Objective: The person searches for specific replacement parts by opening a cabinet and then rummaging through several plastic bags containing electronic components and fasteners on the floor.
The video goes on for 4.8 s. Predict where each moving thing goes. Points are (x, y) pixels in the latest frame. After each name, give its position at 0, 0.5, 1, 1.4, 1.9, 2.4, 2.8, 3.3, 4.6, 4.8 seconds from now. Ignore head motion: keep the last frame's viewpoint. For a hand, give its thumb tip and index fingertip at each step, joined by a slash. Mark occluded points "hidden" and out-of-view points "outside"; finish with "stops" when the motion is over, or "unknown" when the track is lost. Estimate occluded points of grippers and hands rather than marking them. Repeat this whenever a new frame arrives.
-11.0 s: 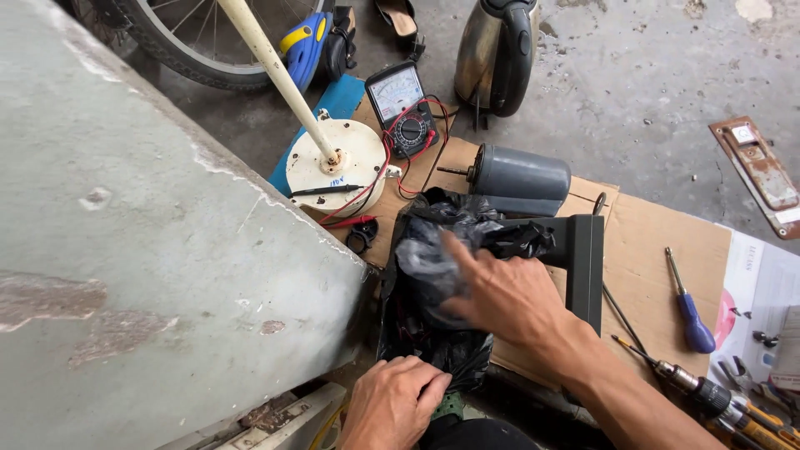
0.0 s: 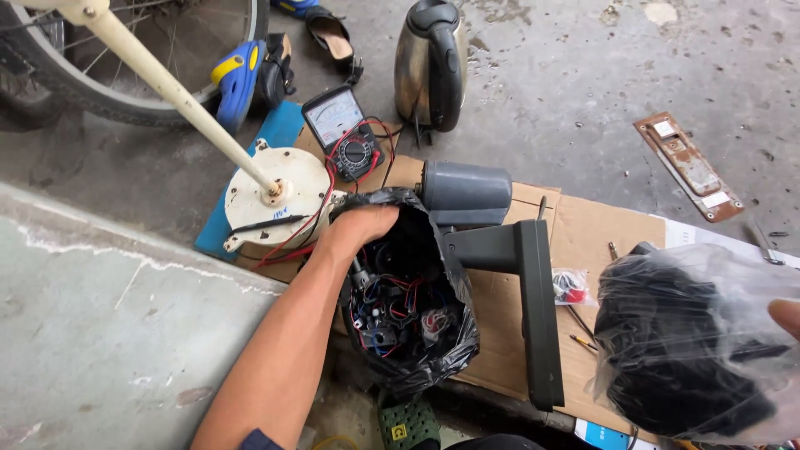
large black plastic bag of wired parts: (406, 294) (398, 295) (400, 292) (415, 289) (425, 295) stops
clear plastic bag of dark components: hidden hidden (692, 353) (773, 363) (771, 408) (658, 365) (669, 362) (761, 374) stops
empty crumpled black plastic bag: hidden hidden hidden hidden hidden (617, 347) (652, 339) (708, 336) (727, 407) (735, 405)
left hand: (373, 204)/(363, 201) (376, 231)/(368, 257) (367, 212)/(376, 225) (498, 286)/(452, 316) (717, 328)/(731, 339) (570, 379)/(556, 372) (598, 328)/(591, 321) (763, 306)/(757, 308) (671, 378)/(654, 331) (664, 381)/(643, 329)

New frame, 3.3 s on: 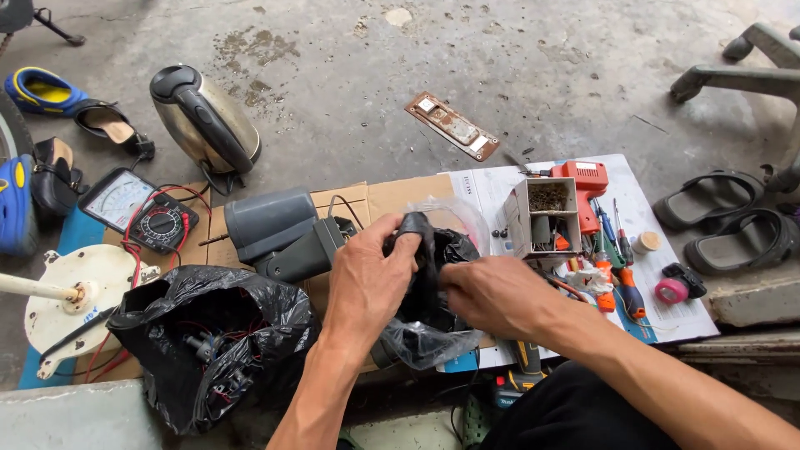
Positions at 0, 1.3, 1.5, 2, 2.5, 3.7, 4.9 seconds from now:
empty crumpled black plastic bag: (425, 269) (447, 315) (447, 312) (459, 318) (460, 321) (248, 320) (261, 305)
left hand: (414, 236)/(425, 237) (387, 315)/(375, 284) (386, 319)/(370, 286) (398, 316)/(383, 285) (411, 319)/(390, 286) (281, 305)/(272, 293) (287, 289)/(281, 277)
right hand: (455, 286)/(452, 296) (514, 295)/(501, 282) (522, 296)/(509, 278) (521, 307)/(511, 283) (536, 296)/(523, 284) (451, 288)/(422, 270) (451, 382)/(447, 374)

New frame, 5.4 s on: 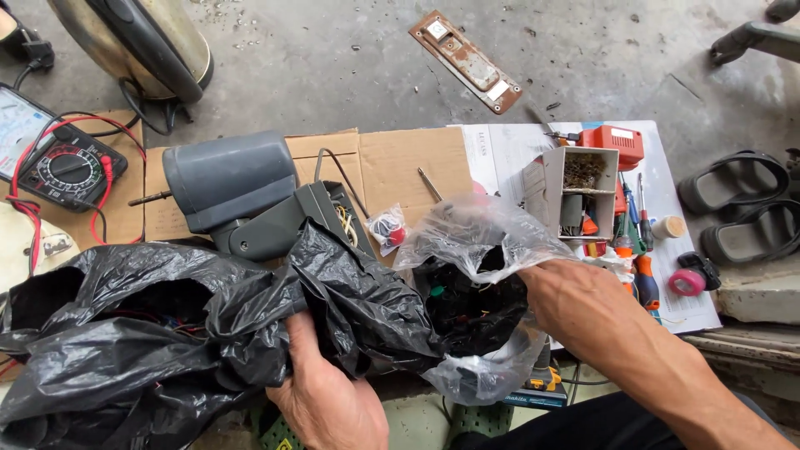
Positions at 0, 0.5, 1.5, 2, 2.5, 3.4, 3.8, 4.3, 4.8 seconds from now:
clear plastic bag of dark components: (478, 300) (477, 306) (534, 332) (487, 309) (468, 295) (462, 298) (456, 297) (507, 330) (507, 330)
empty crumpled black plastic bag: (244, 331) (253, 342) (440, 275) (429, 257) (413, 256) (419, 262) (422, 264) (422, 259) (467, 262)
small green switch: (436, 291) (436, 291) hidden hidden hidden hidden hidden (481, 283) (524, 288)
left hand: (291, 313)/(284, 293) (304, 314)/(293, 291) (451, 268)/(453, 246) (408, 282)/(404, 248) (395, 275)/(393, 243) (402, 278)/(398, 241) (408, 279)/(402, 243) (412, 270)/(409, 246) (436, 289)/(431, 263)
right hand: (534, 299)/(533, 287) (530, 303)/(510, 268) (509, 258)/(509, 254) (468, 301)/(457, 298) (445, 300)/(450, 309) (439, 314)/(452, 312) (443, 321)/(453, 320) (484, 290)/(488, 305) (546, 290)/(514, 292)

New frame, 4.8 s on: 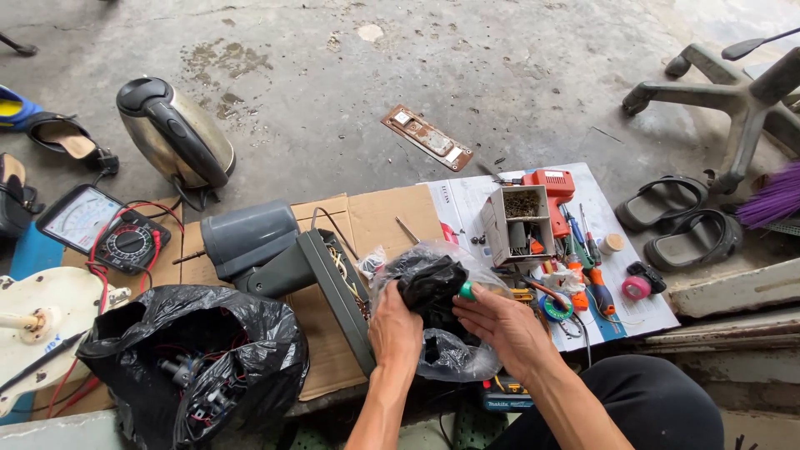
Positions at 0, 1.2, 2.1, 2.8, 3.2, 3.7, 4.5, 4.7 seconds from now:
empty crumpled black plastic bag: (428, 281) (385, 282) stops
small green switch: (466, 291) (429, 349) stops
left hand: (407, 308)/(401, 288) (430, 371)/(424, 334) stops
right hand: (477, 287)/(461, 297) (448, 340)/(423, 360) stops

